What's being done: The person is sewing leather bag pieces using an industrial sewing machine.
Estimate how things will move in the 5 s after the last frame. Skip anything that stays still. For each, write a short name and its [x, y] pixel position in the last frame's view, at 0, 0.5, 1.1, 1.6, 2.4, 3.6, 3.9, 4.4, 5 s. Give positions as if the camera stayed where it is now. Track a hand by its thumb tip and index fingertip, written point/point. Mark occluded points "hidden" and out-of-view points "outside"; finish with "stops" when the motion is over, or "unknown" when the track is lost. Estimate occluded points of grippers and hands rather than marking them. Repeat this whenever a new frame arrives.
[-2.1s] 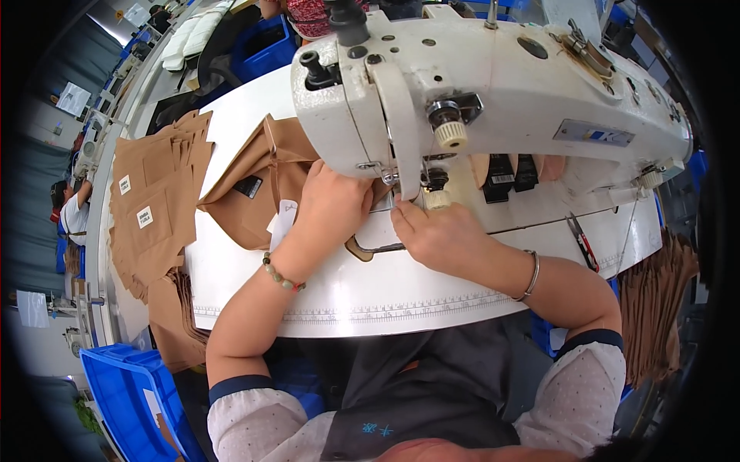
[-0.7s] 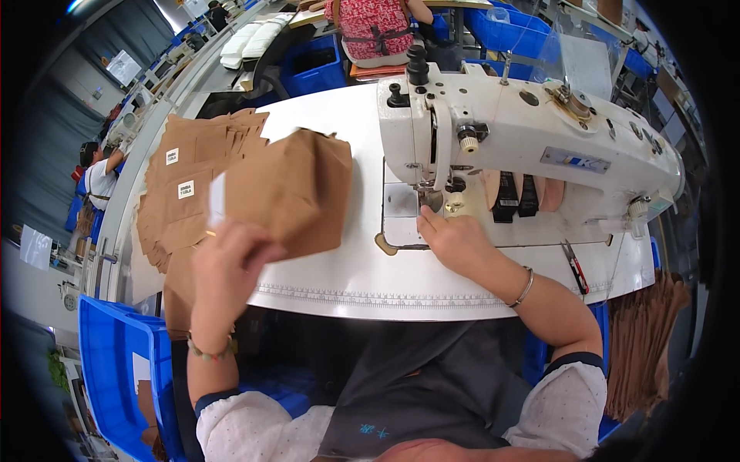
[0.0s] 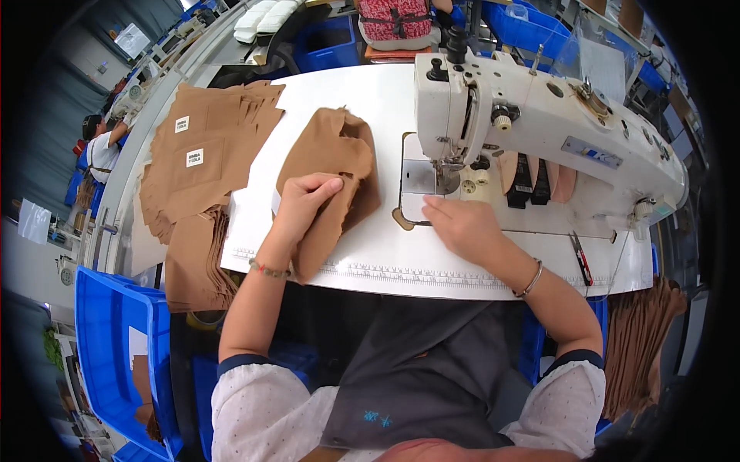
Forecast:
sewn brown bag lining with white tag: [330, 185] [360, 260] [371, 255] [258, 212] [357, 220] [360, 212] [337, 195] [338, 191] [333, 170]
left hand: [347, 193]/[348, 188] [310, 213]/[300, 213] [320, 198]/[320, 197] [273, 121]/[270, 121] [413, 186]/[408, 178] [424, 175]/[428, 161] [411, 201]/[418, 176] [416, 217]/[425, 189] [420, 178]/[405, 178]
right hand: [432, 219]/[428, 207] [376, 229]/[387, 228] [396, 220]/[401, 218] [306, 225]/[299, 210] [428, 258]/[431, 250] [440, 241]/[434, 228] [436, 240]/[432, 229] [438, 238]/[439, 225] [436, 220]/[440, 217]

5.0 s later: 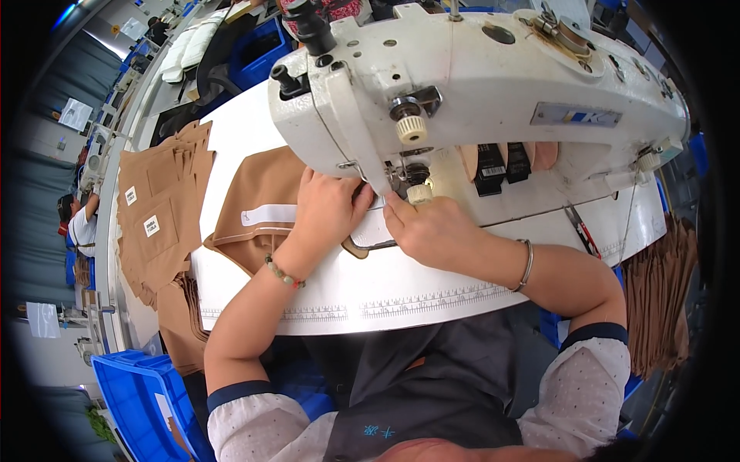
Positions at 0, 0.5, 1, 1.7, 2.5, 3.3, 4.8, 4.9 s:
sewn brown bag lining with white tag: [272, 208] [267, 212] [280, 269] [305, 291] [291, 288] [361, 288] [663, 298] [665, 295]
left hand: [372, 185]/[356, 190] [361, 188]/[356, 177] [273, 293]/[262, 276] [211, 302]/[207, 286] [179, 296]/[186, 282] [221, 257]/[206, 247] [268, 342]/[260, 343] [272, 338]/[264, 337]
right hand: [402, 229]/[405, 224] [406, 225]/[403, 214] [375, 250]/[376, 244] [336, 266]/[329, 258] [431, 230]/[417, 224] [357, 322]/[343, 303] [614, 303]/[642, 268] [619, 296]/[646, 264]

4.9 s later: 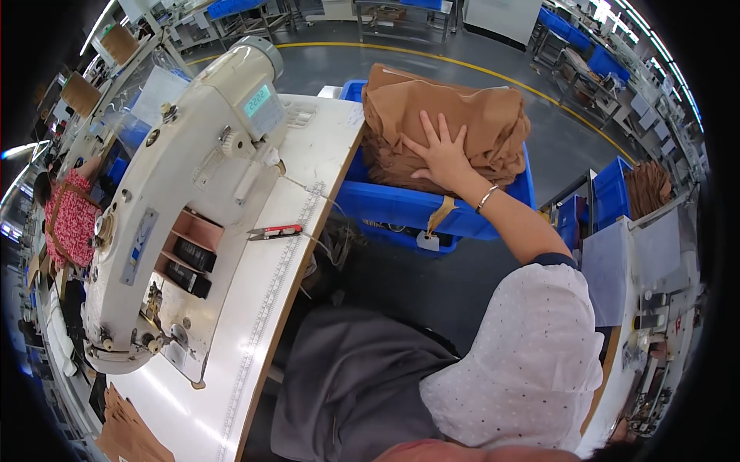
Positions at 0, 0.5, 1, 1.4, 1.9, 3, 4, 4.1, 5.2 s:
sewn brown bag lining with white tag: [449, 118] [451, 110] [470, 129] [470, 127] [455, 122] hidden hidden hidden hidden
bundle of sewn brown bag linings: [445, 133] [446, 129] [454, 138] [456, 137] [449, 135] [463, 125] [498, 186] [496, 185] [454, 135]
left hand: outside [282, 441]/[279, 442] [295, 425]/[293, 423] [361, 355]/[355, 343] [375, 346]/[370, 334] [410, 127]/[415, 126] [459, 180]/[469, 177] [461, 183]/[470, 180] [468, 171]/[456, 164]
right hand: [419, 178]/[403, 135] [416, 122]/[401, 94] [458, 161]/[455, 141] [459, 155]/[455, 139] [423, 146]/[402, 125] [443, 152]/[450, 126] [550, 216]/[525, 210] [553, 219]/[528, 215] [417, 123]/[414, 101]

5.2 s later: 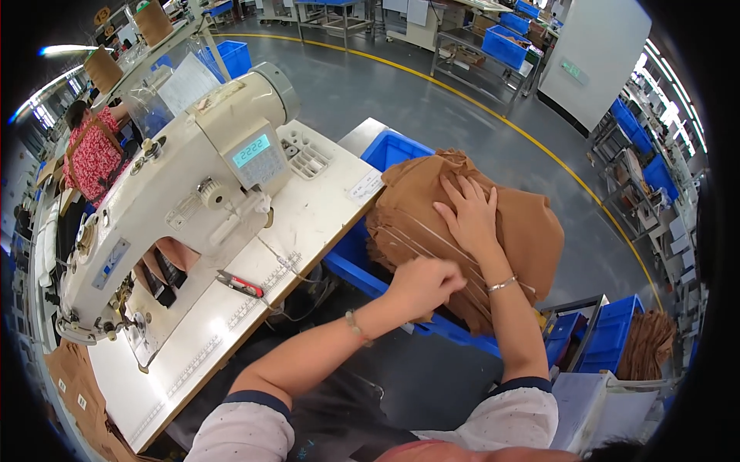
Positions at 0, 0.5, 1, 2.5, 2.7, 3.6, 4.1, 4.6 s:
bundle of sewn brown bag linings: [468, 237] [461, 240] [457, 237] hidden hidden [434, 245] stops
brown pocket panel with white logo patch: [84, 402] [84, 402] [84, 402] [146, 385] [151, 387] [147, 357] [121, 378] [194, 361]
plain brown panel with white edge line: hidden hidden outside outside [134, 461] [139, 412] [144, 400] [150, 412]
left hand: [465, 282]/[459, 267] [454, 234]/[433, 190] [402, 279]/[392, 241] [142, 415]/[139, 408] [130, 440]/[126, 440] [147, 376]/[137, 373] [138, 352]/[131, 352] [151, 388]/[144, 389]
right hand: [437, 205]/[444, 178] [516, 234]/[529, 224] [513, 213]/[525, 202] [179, 394]/[150, 376] [186, 391]/[159, 371] [179, 406]/[165, 389] [180, 405]/[174, 393] [157, 376]/[158, 352]

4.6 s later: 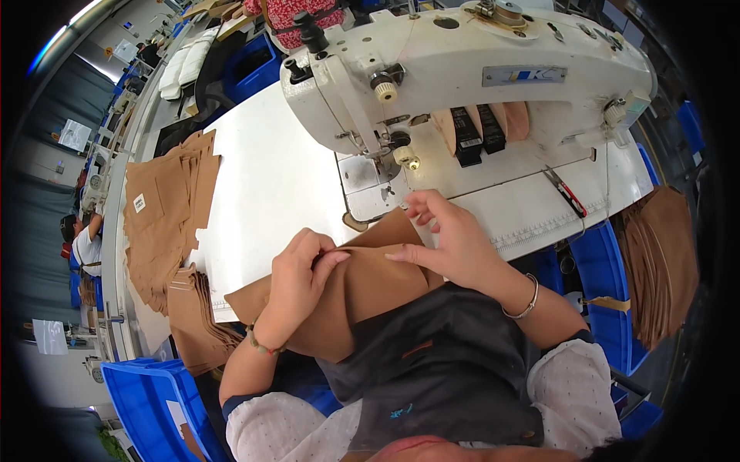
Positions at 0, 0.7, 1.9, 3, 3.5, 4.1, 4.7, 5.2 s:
brown pocket panel with white logo patch: [382, 237] [325, 317] [307, 223] [289, 225] [285, 226] [305, 273] [282, 205] [281, 204]
plain brown panel with white edge line: [341, 289] [312, 320] [325, 259] [327, 261] [328, 262] [305, 257] [318, 259] [321, 255]
left hand: [344, 252]/[328, 249] [251, 309]/[244, 300] [370, 195]/[368, 205] [375, 210]/[369, 205] [373, 207]/[370, 203] [341, 173]/[341, 170] [369, 188]/[368, 185] [369, 186]/[365, 184]
right hand: [396, 243]/[411, 211] [417, 264]/[414, 258] [384, 216]/[386, 214] [386, 220]/[388, 214] [383, 220]/[390, 223] [347, 270]/[355, 272] [406, 208]/[401, 202] [406, 214]/[393, 203]

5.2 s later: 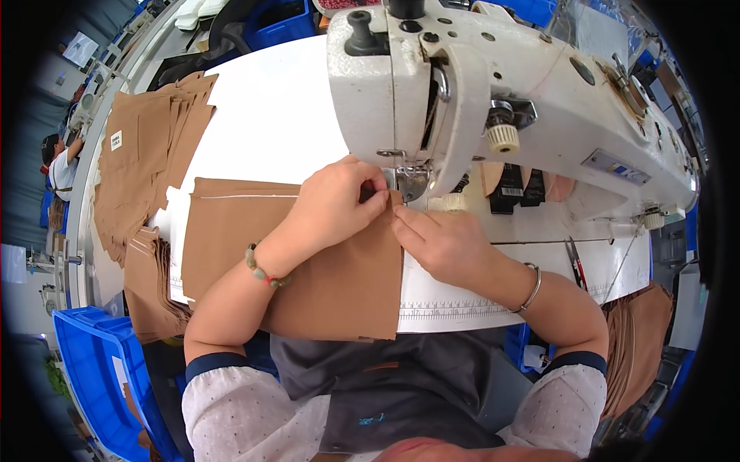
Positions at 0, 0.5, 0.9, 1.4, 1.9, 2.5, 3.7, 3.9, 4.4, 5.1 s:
brown pocket panel with white logo patch: [272, 188] [273, 174] [272, 172] [257, 178] [252, 176] [252, 181] [297, 267] [299, 269] [297, 249] [295, 236]
plain brown panel with white edge line: [306, 266] [311, 260] [313, 258] [305, 258] [306, 258] [307, 262] [310, 253] [310, 252] [306, 239] [299, 226]
left hand: [381, 196]/[376, 191] [389, 178]/[387, 166] [390, 176]/[392, 156] [375, 190]/[366, 173] [360, 186]/[359, 172] [358, 190]/[349, 168] [306, 192]/[282, 188] [308, 186]/[285, 183] [295, 161]/[288, 149] [399, 247]/[398, 241]
right hand: [412, 240]/[402, 224] [418, 223]/[414, 218] [417, 221]/[415, 215] [411, 289]/[403, 275] [401, 303]/[391, 289] [404, 309]/[396, 294] [406, 308]/[401, 293] [406, 301]/[401, 285] [400, 272]/[398, 260] [505, 217]/[500, 201]

